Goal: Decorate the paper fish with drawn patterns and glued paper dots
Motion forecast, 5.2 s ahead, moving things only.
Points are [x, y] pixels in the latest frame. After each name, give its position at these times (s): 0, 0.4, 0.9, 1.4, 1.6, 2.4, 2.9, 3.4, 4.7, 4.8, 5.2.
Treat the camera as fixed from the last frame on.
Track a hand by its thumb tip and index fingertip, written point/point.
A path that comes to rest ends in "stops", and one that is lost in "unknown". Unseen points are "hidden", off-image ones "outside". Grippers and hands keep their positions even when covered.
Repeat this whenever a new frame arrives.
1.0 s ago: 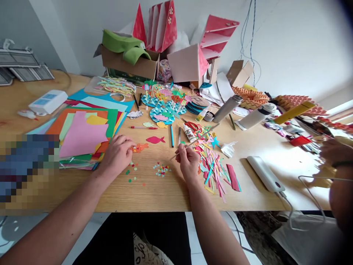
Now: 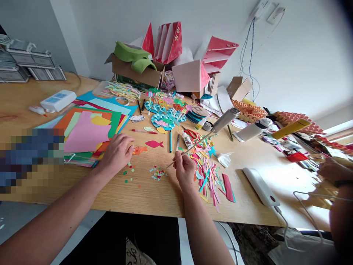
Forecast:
thin wooden stick: [190, 149] [197, 150] [205, 167] [201, 169] [206, 174] [190, 169] [192, 165] [190, 162] [161, 127] [159, 129] [154, 131]
left hand: [132, 145]/[135, 141] [134, 145]/[135, 145] [135, 146]/[135, 151] [136, 146]/[135, 152] [137, 147]/[136, 152] [136, 145]/[137, 145] [133, 149]/[137, 139] [129, 151]/[137, 141] stops
right hand: [177, 151]/[174, 162] [184, 150]/[178, 159] [189, 164]/[183, 167] [184, 165]/[180, 169] [188, 166]/[179, 171] [176, 165]/[171, 171] [178, 165]/[174, 170] [175, 165]/[172, 171] [146, 135]/[147, 143] [145, 137]/[146, 144] [142, 138]/[144, 146]

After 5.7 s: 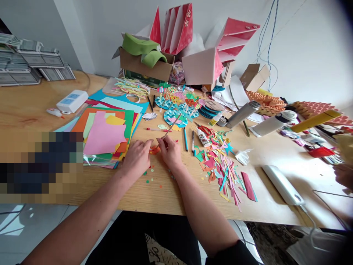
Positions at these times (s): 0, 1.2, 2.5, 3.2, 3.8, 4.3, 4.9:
left hand: [145, 152]/[153, 141] [145, 152]/[153, 152] [145, 153]/[156, 149] [146, 154]/[154, 152] [147, 154]/[155, 154] stops

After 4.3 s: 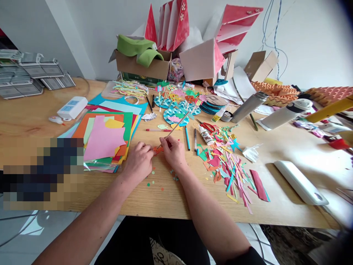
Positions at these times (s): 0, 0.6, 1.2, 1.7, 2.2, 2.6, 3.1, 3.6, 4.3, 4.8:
thin wooden stick: [173, 130] [174, 130] [176, 130] [217, 129] [332, 158] [230, 172] [231, 175] [231, 171] [223, 163] [220, 162]
left hand: [147, 157]/[155, 156] [147, 157]/[155, 157] [147, 157]/[155, 155] [146, 157]/[155, 156] [146, 156]/[156, 154] [152, 150]/[152, 153] [143, 140]/[148, 145] [150, 142]/[152, 142] [149, 142]/[152, 139] [148, 141]/[149, 136]
right hand: [161, 138]/[162, 147] [161, 138]/[163, 147] [163, 137]/[164, 146] [199, 128]/[192, 132] [319, 157]/[287, 155] [210, 169]/[200, 174] [207, 172]/[199, 176] [210, 169]/[200, 174] [206, 164]/[199, 174] [202, 165]/[197, 175]

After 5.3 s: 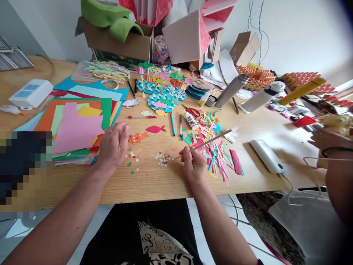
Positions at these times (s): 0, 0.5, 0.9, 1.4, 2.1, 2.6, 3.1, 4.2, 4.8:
thin wooden stick: [202, 145] [199, 144] [198, 143] [165, 115] [153, 117] stops
left hand: [127, 126]/[132, 125] [129, 127]/[133, 123] [128, 127]/[131, 123] [129, 127]/[131, 124] [127, 127]/[129, 124] [128, 127]/[130, 126] [129, 127]/[129, 127] [133, 137]/[136, 131] [137, 137]/[136, 126]
right hand: [186, 148]/[180, 157] [184, 147]/[179, 158] [183, 147]/[179, 156] [153, 118]/[152, 131] [141, 123]/[143, 134] stops

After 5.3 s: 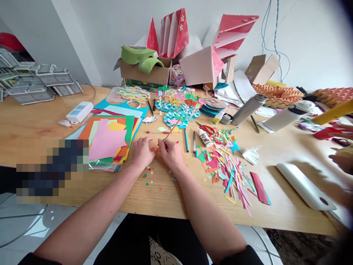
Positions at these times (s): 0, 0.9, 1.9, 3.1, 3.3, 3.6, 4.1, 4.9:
thin wooden stick: [170, 133] [172, 134] [172, 133] [175, 132] [173, 132] [181, 134] [163, 142] [172, 135]
left hand: [152, 150]/[152, 140] [151, 150]/[152, 140] [150, 150]/[151, 139] [149, 152]/[152, 140] [149, 152]/[152, 140] [146, 149]/[150, 138] [145, 152]/[149, 141] [145, 153]/[150, 143]
right hand: [159, 140]/[159, 149] [162, 137]/[160, 146] [161, 139]/[161, 149] [162, 138]/[159, 147] [161, 138]/[159, 147] [171, 134]/[166, 134] [167, 140]/[161, 138] [174, 134]/[169, 134]

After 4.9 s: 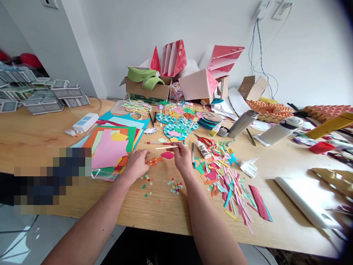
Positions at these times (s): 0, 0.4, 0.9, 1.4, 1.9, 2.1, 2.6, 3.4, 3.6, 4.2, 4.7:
thin wooden stick: [172, 146] [166, 148] [168, 150] [167, 150] [164, 155] [164, 155] [166, 153] [167, 157] [168, 159] [165, 161] [165, 162]
left hand: [145, 163]/[151, 154] [145, 164]/[151, 154] [146, 164]/[151, 154] [146, 164]/[151, 154] [146, 164]/[152, 154] [146, 165]/[152, 156] [147, 164]/[155, 154] [153, 157]/[153, 145] [154, 155]/[154, 146] stops
right hand: [173, 145]/[169, 145] [170, 147]/[167, 147] [165, 145]/[164, 148] [164, 146]/[164, 149] [163, 154]/[163, 154] [164, 154]/[163, 155] [165, 151]/[165, 152] [162, 153]/[166, 152] [161, 153]/[167, 152] [158, 155]/[164, 152] [156, 157]/[163, 152]

